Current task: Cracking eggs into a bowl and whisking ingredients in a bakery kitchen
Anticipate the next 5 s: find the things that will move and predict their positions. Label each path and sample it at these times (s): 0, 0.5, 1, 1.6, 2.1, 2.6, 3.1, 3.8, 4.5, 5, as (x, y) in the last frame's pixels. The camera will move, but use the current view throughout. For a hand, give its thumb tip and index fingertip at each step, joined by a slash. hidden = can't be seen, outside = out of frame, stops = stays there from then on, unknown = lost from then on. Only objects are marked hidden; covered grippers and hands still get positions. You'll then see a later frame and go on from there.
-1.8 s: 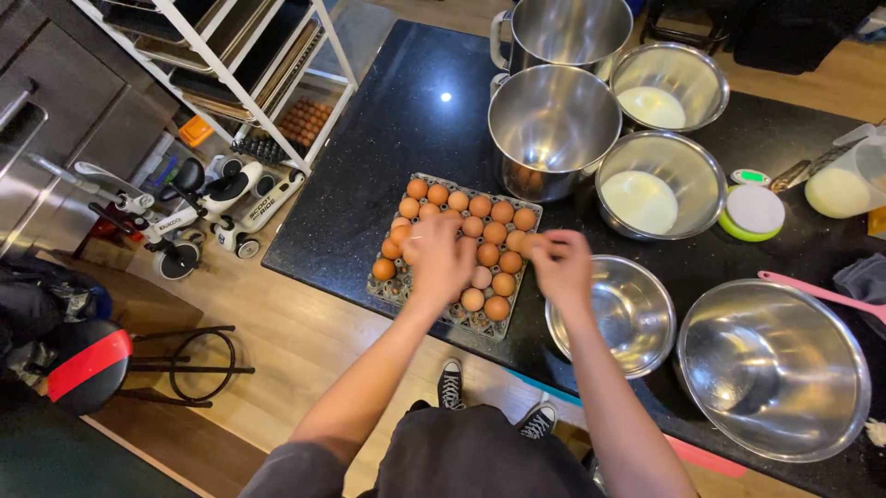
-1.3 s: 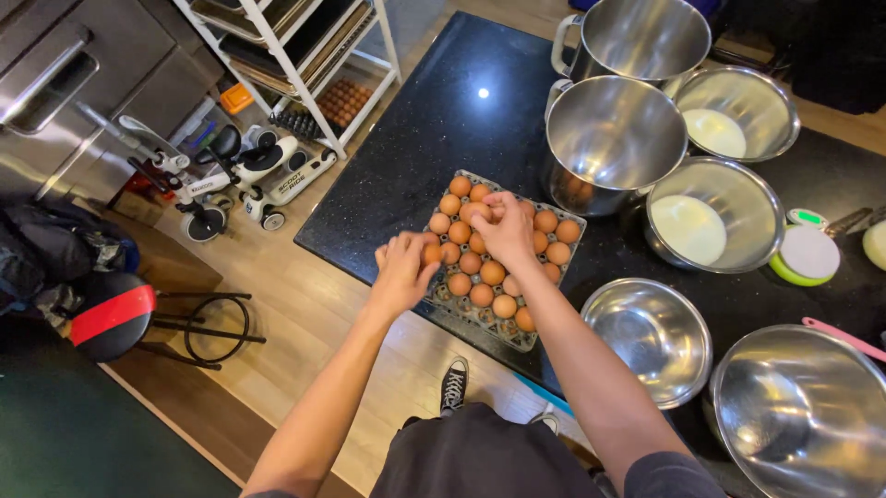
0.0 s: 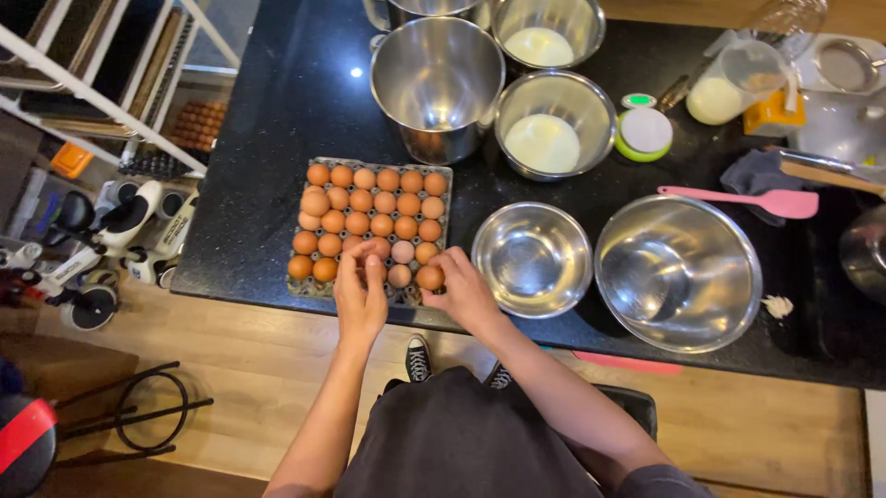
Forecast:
brown egg: (431, 277) (563, 289) (571, 275) (543, 265) (532, 263) (527, 265) (526, 265) (530, 258) (537, 253) (529, 249)
left hand: (372, 257)/(375, 243) (502, 317)/(506, 296) (499, 312)/(498, 301) (512, 295)/(514, 274) (529, 278)/(531, 255) (524, 276)/(520, 256) (522, 275)/(515, 256) (515, 259)/(516, 238) (522, 264)/(526, 243) (510, 255)/(507, 239)
right hand: (425, 292)/(433, 262) (552, 300)/(563, 275) (566, 292)/(568, 263) (541, 267)/(544, 253) (525, 272)/(533, 255) (523, 278)/(527, 252) (525, 278)/(531, 253) (544, 263)/(543, 241) (544, 259)/(553, 235) (538, 260)/(545, 234)

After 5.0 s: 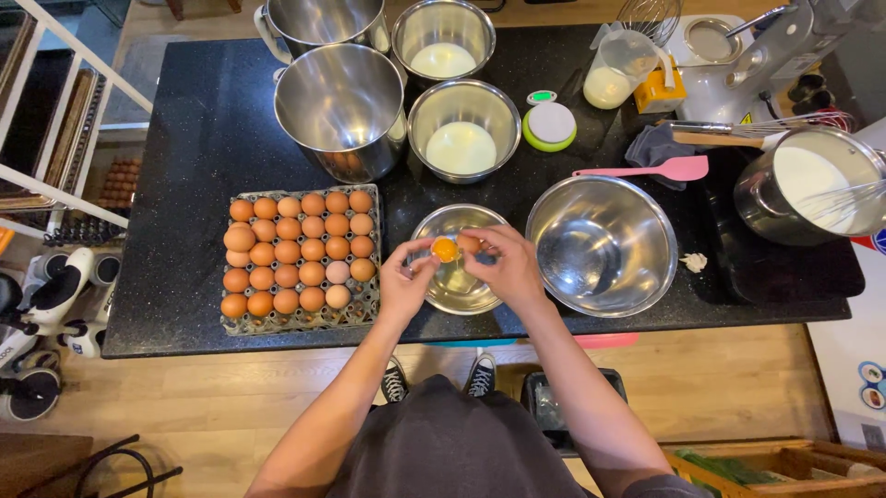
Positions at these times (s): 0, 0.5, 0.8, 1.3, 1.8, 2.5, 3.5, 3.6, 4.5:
left hand: (438, 257)/(433, 242) (443, 258)/(441, 238) (441, 253)/(447, 236) (451, 258)/(444, 238) (442, 253)/(434, 236) (447, 254)/(448, 232) (447, 263)/(440, 243) (443, 261)/(438, 242) (457, 266)/(453, 244)
right hand: (462, 257)/(463, 231) (465, 257)/(471, 232) (469, 254)/(475, 232) (467, 254)/(474, 229) (482, 251)/(484, 226) (472, 246)/(481, 225) (464, 261)/(465, 234) (462, 261)/(463, 234) (473, 263)/(473, 240)

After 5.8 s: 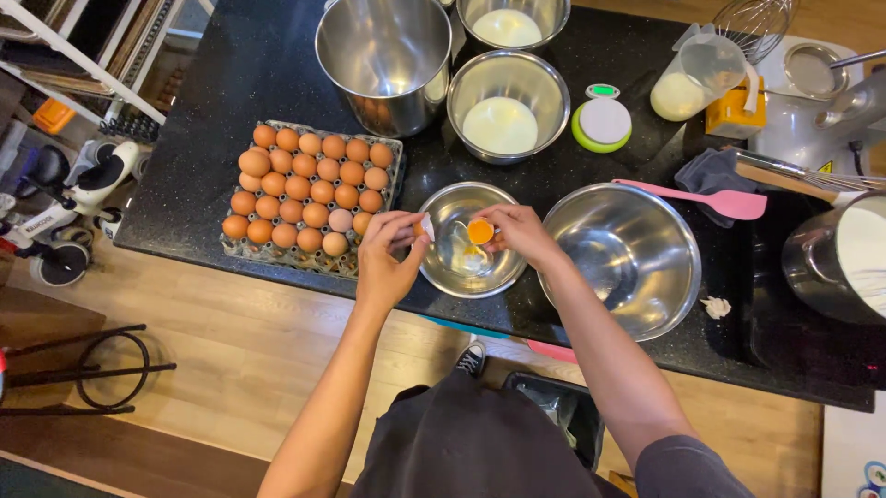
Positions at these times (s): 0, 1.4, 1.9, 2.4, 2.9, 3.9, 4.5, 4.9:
brown egg: (478, 231) (586, 262) (652, 371) hidden hidden hidden hidden hidden
left hand: (425, 236)/(421, 214) (585, 262)/(596, 245) (468, 209)/(490, 191) (321, 251)/(372, 233) (220, 382)/(274, 357) (17, 438)/(76, 413) (329, 274)/(331, 248) (366, 238)/(368, 212)
right hand: (488, 218)/(475, 215) (598, 261)/(599, 263) (666, 374)/(651, 354) (626, 410)/(617, 408) (537, 376)/(535, 372) (240, 421)/(238, 407) (491, 376)/(493, 370) (517, 308)/(517, 303)

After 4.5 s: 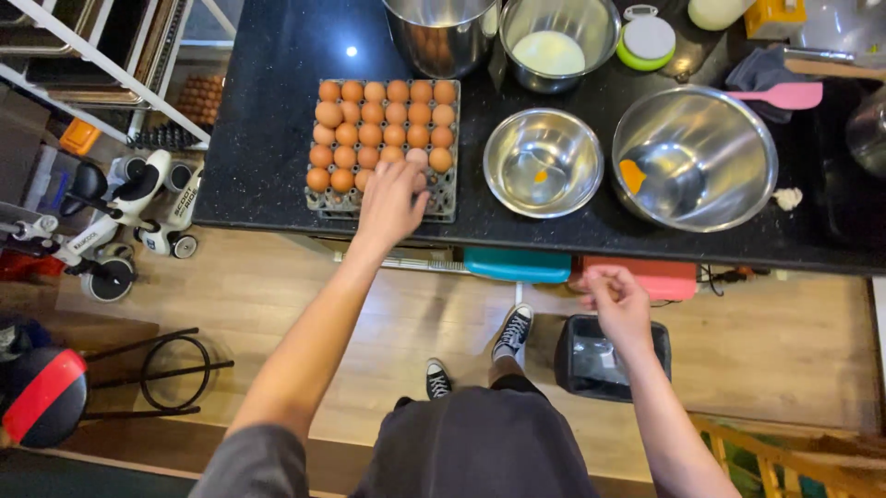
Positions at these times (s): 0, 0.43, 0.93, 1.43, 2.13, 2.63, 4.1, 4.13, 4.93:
brown egg: (440, 159) (444, 157) (562, 177) (578, 174) (555, 154) (553, 157) (553, 161) (554, 160) (569, 139)
left hand: (424, 196)/(424, 169) (442, 170)/(441, 143) (569, 194)/(554, 176) (534, 183)/(523, 174) (552, 162)/(557, 136) (552, 165)/(547, 147) (556, 154)/(551, 149) (555, 152)/(553, 147) (549, 141)/(550, 128)
right hand: (590, 273)/(589, 270) (610, 200)/(607, 198) (572, 189)/(579, 154) (576, 188)/(572, 164) (558, 166)/(563, 152) (555, 166)/(563, 141) (561, 164)/(558, 145) (561, 164)/(558, 145) (581, 141)/(577, 115)

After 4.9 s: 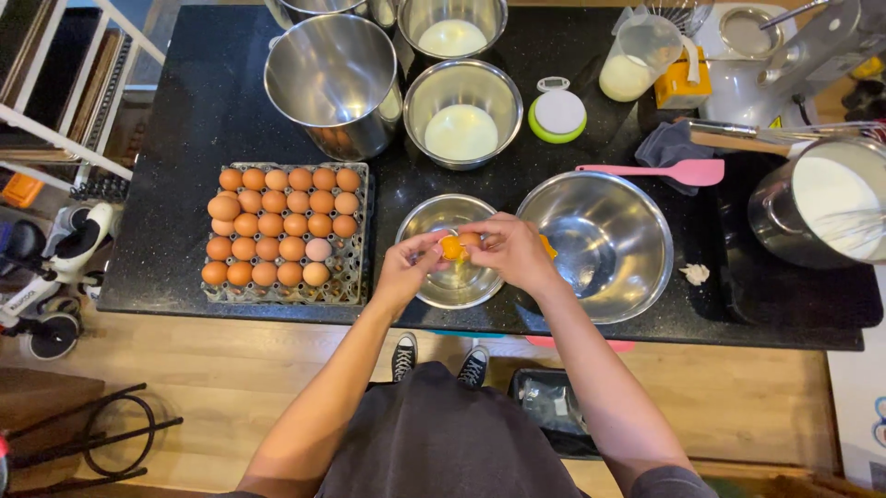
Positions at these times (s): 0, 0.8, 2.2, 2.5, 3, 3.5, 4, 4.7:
brown egg: (460, 245) (460, 234) (453, 244) (470, 243) (450, 232) (426, 230) (445, 238) (457, 244)
left hand: (441, 245)/(444, 230) (437, 236)/(442, 219) (430, 230)/(439, 211) (408, 215)/(418, 195) (434, 238)/(430, 216) (414, 234)/(411, 212) (419, 238)/(425, 218) (408, 241)/(414, 223)
right hand: (467, 251)/(462, 226) (487, 222)/(479, 210) (468, 237)/(460, 235) (480, 230)/(477, 231) (455, 215)/(464, 219) (479, 207)/(483, 205) (457, 222)/(453, 231) (464, 226)/(466, 236)

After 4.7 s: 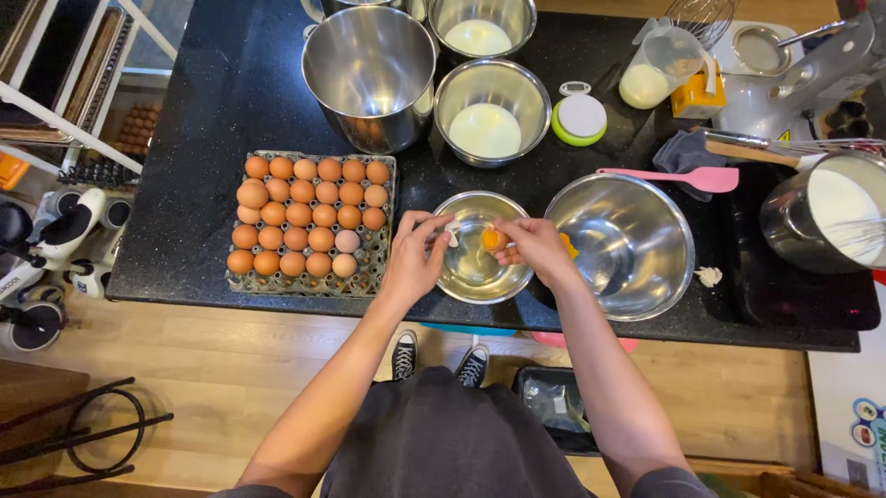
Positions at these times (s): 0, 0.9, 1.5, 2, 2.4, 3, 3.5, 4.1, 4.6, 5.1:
brown egg: (490, 239) (444, 279) (505, 251) (579, 252) (593, 265) (633, 387) hidden hidden hidden hidden
brown egg: (374, 219) (374, 219) (374, 219) (374, 219) (374, 219) (367, 218) (361, 218) (461, 294) (494, 294) (511, 293)
left hand: (446, 234)/(451, 217) (415, 245)/(422, 230) (432, 242)/(436, 225) (496, 244)/(503, 228) (595, 260)/(602, 245) (388, 241)/(393, 217) (364, 236)/(358, 208) (445, 310)/(434, 266) unknown
right hand: (496, 222)/(495, 232) (444, 265)/(448, 271) (507, 232)/(508, 237) (569, 243)/(578, 240) (598, 257)/(594, 252) (649, 390)/(632, 389) (593, 353)/(606, 342) (448, 308)/(455, 279) (476, 302)/(493, 276) (497, 301)/(511, 277)

